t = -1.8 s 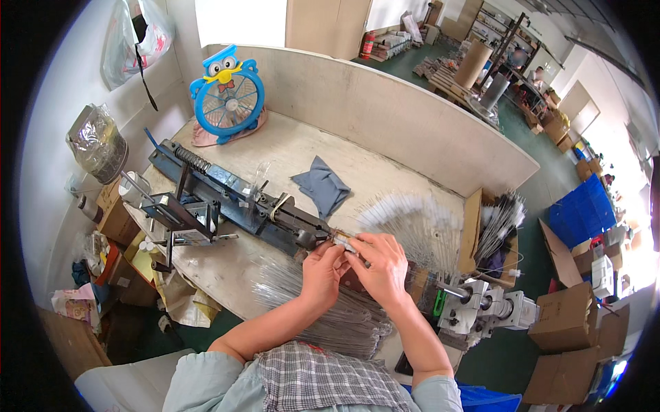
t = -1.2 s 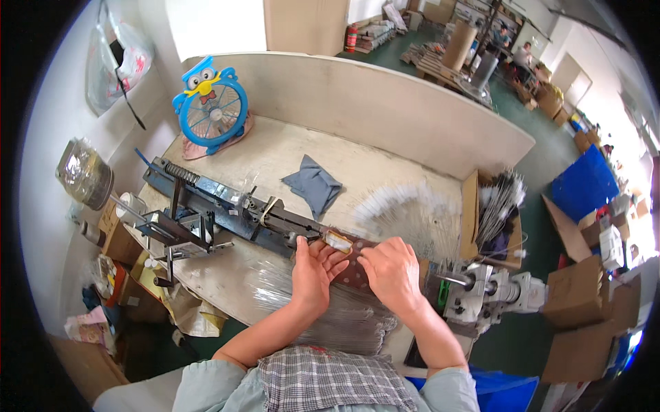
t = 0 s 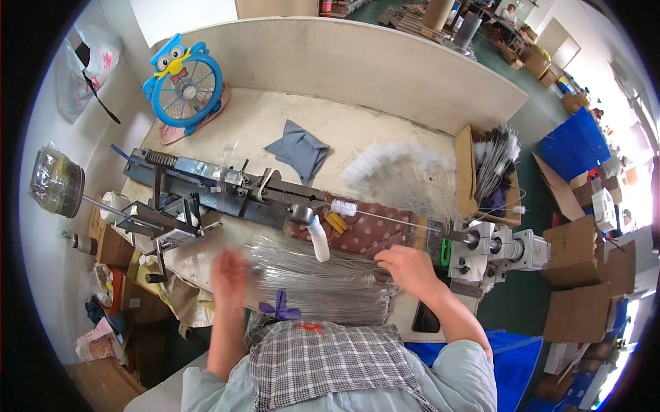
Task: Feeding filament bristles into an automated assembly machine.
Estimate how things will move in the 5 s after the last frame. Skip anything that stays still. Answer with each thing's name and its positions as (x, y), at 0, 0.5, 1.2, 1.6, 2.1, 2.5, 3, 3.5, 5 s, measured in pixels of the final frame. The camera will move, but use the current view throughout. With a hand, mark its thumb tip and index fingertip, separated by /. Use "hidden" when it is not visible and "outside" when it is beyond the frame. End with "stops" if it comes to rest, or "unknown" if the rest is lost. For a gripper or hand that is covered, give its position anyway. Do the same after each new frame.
white-wrapped clamp lever: (319, 240) (305, 227) (292, 227) (292, 227) (297, 231) (312, 236) stops
small yellow bristle comb: (336, 222) (336, 222) (336, 222) (336, 222) (336, 222) (336, 222) (337, 230) (335, 239) (331, 206)
wire brush stem: hidden (352, 267) (417, 179) (413, 191) (408, 208) (403, 223) (373, 217) stops
tuft of white bristles: (343, 208) (343, 208) (341, 231) hidden hidden hidden hidden hidden hidden
left hand: (217, 254)/(224, 250) (299, 206)/(317, 218) (406, 242)/(403, 231) (391, 232)/(396, 219) (289, 218)/(304, 227) (315, 229)/(314, 227) (285, 231)/(278, 227) (203, 234)/(209, 235) (302, 202)/(328, 205)
right hand: (381, 267)/(378, 260) (400, 270)/(396, 261) (442, 212)/(440, 204) (400, 223)/(398, 217) (312, 207)/(315, 205) (334, 210)/(334, 206) (336, 240)/(338, 228) (348, 239)/(346, 230) (335, 208)/(338, 199)

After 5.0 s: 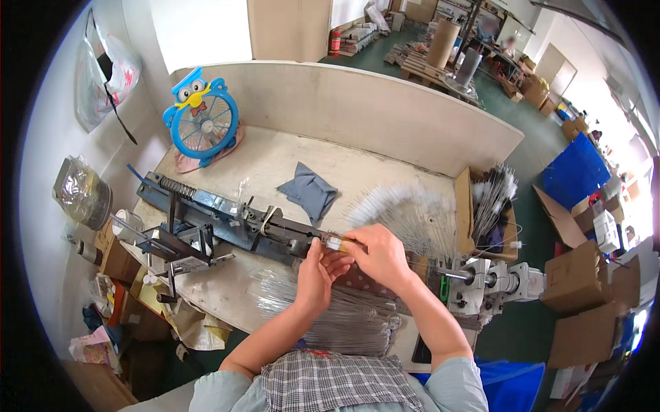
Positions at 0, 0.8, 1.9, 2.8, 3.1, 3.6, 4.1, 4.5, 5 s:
white-wrapped clamp lever: (320, 273) (320, 273) (320, 273) (320, 273) (320, 273) (320, 273) (320, 273) (320, 273) (316, 259)
black bristle cutter crank: (167, 299) (167, 299) (167, 299) (153, 273) (163, 295) hidden hidden hidden hidden
wire brush stem: (412, 264) hidden (359, 251) (390, 257) stops
tuft of white bristles: (333, 243) (338, 244) (338, 246) (349, 246) stops
left hand: (315, 239)/(339, 243) (333, 247)/(334, 243) (309, 243)/(333, 243) (146, 277)/(155, 279) (182, 284)/(188, 277) (292, 302)/(278, 278) (298, 308)/(315, 289) (307, 317)/(308, 292) (307, 244)/(325, 251)
right hand: (345, 246)/(348, 237) (351, 254)/(350, 242) (361, 260)/(363, 250) (378, 314)/(382, 305) (423, 336)/(441, 321) (408, 342)/(439, 326) (405, 339)/(435, 321) (403, 332)/(419, 321) (406, 340)/(438, 327)

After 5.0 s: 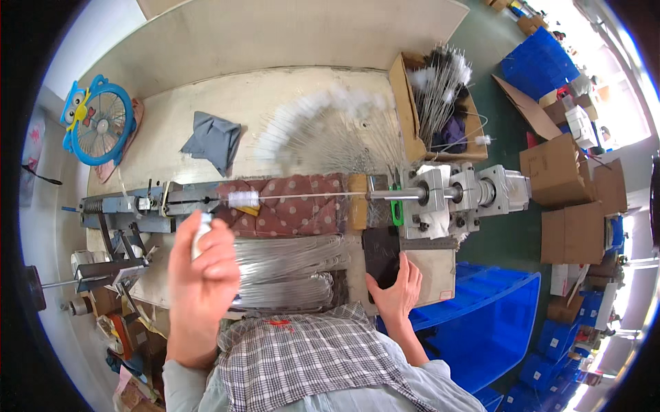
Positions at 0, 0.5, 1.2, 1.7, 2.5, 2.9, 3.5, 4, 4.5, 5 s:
white-wrapped clamp lever: (201, 235) (205, 238) (209, 241) (209, 241) (169, 246) (232, 237) (220, 238) stops
small yellow bristle comb: (247, 210) (247, 210) (247, 210) (247, 210) (247, 210) (247, 210) (252, 211) (255, 212) (264, 231) (287, 201)
wire brush stem: hidden hidden (345, 193) (284, 195) (302, 198) (293, 202) (251, 208) stops
tuft of white bristles: (243, 199) (256, 208) hidden hidden hidden hidden hidden hidden hidden hidden
left hand: (184, 223)/(203, 225) (300, 223)/(301, 209) (316, 207)/(322, 190) (341, 191)/(353, 190) (194, 238)/(212, 244) (242, 229)/(238, 242) (232, 237)/(225, 234) (152, 271)/(160, 268) (157, 262)/(163, 261) (273, 206)/(281, 203)
right hand: (369, 276)/(401, 253) (332, 249)/(339, 235) (410, 201)/(401, 185) (381, 186)/(376, 180) (219, 207)/(219, 202) (225, 202)/(226, 198) (252, 214)/(248, 201) (260, 217)/(260, 206) (280, 226)/(267, 215) (301, 203)/(294, 190)

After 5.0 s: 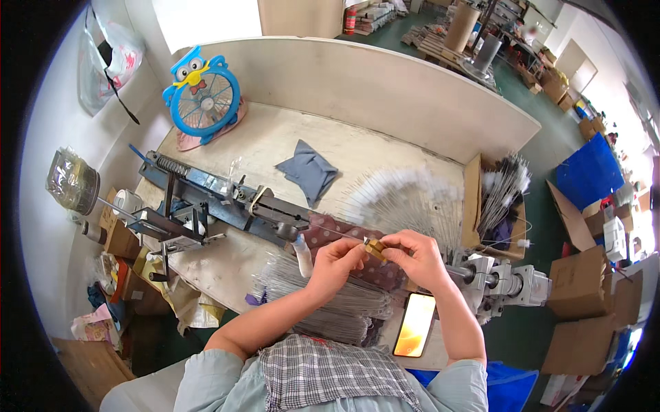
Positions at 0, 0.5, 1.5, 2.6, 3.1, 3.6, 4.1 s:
small yellow bristle comb: (375, 248) (339, 221) hidden (328, 222) (327, 223) (334, 233) (334, 233)
wire brush stem: (351, 237) hidden hidden hidden hidden (350, 239) (379, 244)
tuft of white bristles: (366, 241) (329, 224) (320, 225) (325, 230) (323, 230) (322, 232) (338, 228)
left hand: (361, 247)/(366, 248) (328, 233)/(333, 237) (319, 232)/(325, 228) (319, 232)/(327, 228) (326, 234)/(328, 229) (293, 227)/(324, 230) (310, 248)/(317, 240)
right hand: (386, 253)/(384, 242) (349, 226)/(351, 217) (336, 238)/(333, 225) (341, 241)/(340, 225) (342, 242)/(341, 227) (357, 247)/(359, 234) (381, 278)/(382, 270)

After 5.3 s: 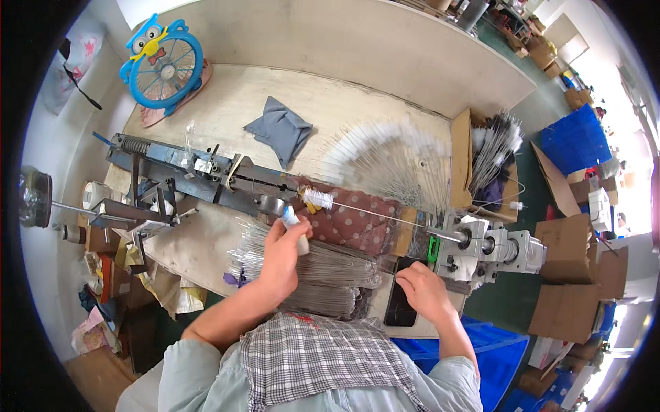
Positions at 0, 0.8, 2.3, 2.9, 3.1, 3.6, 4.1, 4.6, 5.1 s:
white-wrapped clamp lever: (297, 231) (285, 231) (291, 231) (283, 225) stops
small yellow bristle comb: (309, 204) (309, 204) (309, 204) (307, 222) (304, 221) (345, 196) (343, 201) (313, 202) (301, 188)
wire brush stem: (366, 212) (402, 214) hidden hidden hidden hidden hidden hidden hidden
wire brush stem: (356, 263) (422, 201) (398, 219) (354, 208) (354, 208) (354, 208) (354, 208) hidden hidden
tuft of white bristles: hidden hidden hidden hidden hidden (316, 215) (312, 192) stops
left hand: (304, 227)/(305, 220) (399, 239)/(398, 231) (295, 216)/(297, 222) (200, 217)/(208, 220) (181, 220)/(189, 223) (304, 224)/(311, 228) (314, 204)/(321, 206) (297, 198)/(315, 207) (298, 199)/(306, 198)
right hand: (404, 281)/(400, 280) (478, 248)/(474, 233) (318, 208)/(317, 200) (311, 228)/(313, 217) (314, 227)/(312, 216) (360, 204)/(360, 194) (351, 211)/(352, 199) (318, 196)/(320, 191) (316, 205)/(313, 187)

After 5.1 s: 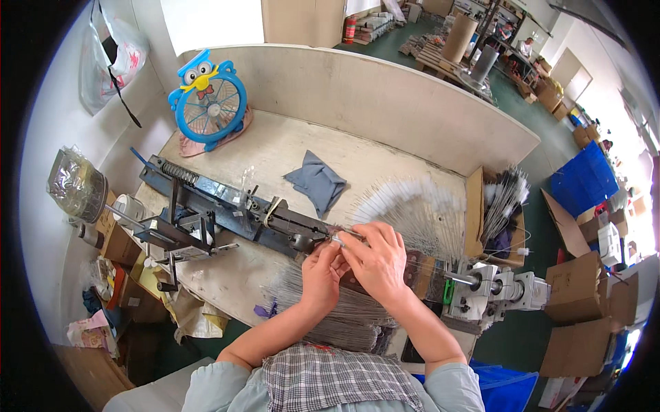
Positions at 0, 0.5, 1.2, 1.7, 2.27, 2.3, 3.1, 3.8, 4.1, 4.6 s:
white-wrapped clamp lever: (316, 264) (316, 264) (316, 264) (316, 264) (316, 264) (316, 264) (316, 264) (334, 270) (281, 256) (260, 246)
small yellow bristle comb: (341, 233) (338, 235) (337, 240) (338, 235) (350, 245) stops
wire brush stem: hidden hidden hidden hidden (365, 253) (366, 253) (398, 257) (398, 257) (398, 257) (420, 265)
wire brush stem: hidden hidden hidden hidden hidden hidden hidden (377, 301) (406, 316) (410, 248)
left hand: (331, 243)/(338, 242) (335, 246)/(337, 240) (331, 244)/(336, 241) (337, 244)/(337, 237) (332, 245)/(340, 245) (328, 244)/(340, 243) (153, 270)/(163, 271) (337, 266)/(341, 268) (287, 245)/(311, 266) (416, 280)/(416, 268)
right hand: (347, 249)/(347, 233) (354, 252)/(351, 239) (347, 250)/(348, 237) (352, 252)/(350, 238) (370, 261)/(371, 253) (371, 260)/(372, 253) (392, 308)/(394, 302) (416, 315)/(412, 311) (444, 315)/(446, 311) (466, 267)/(466, 258)

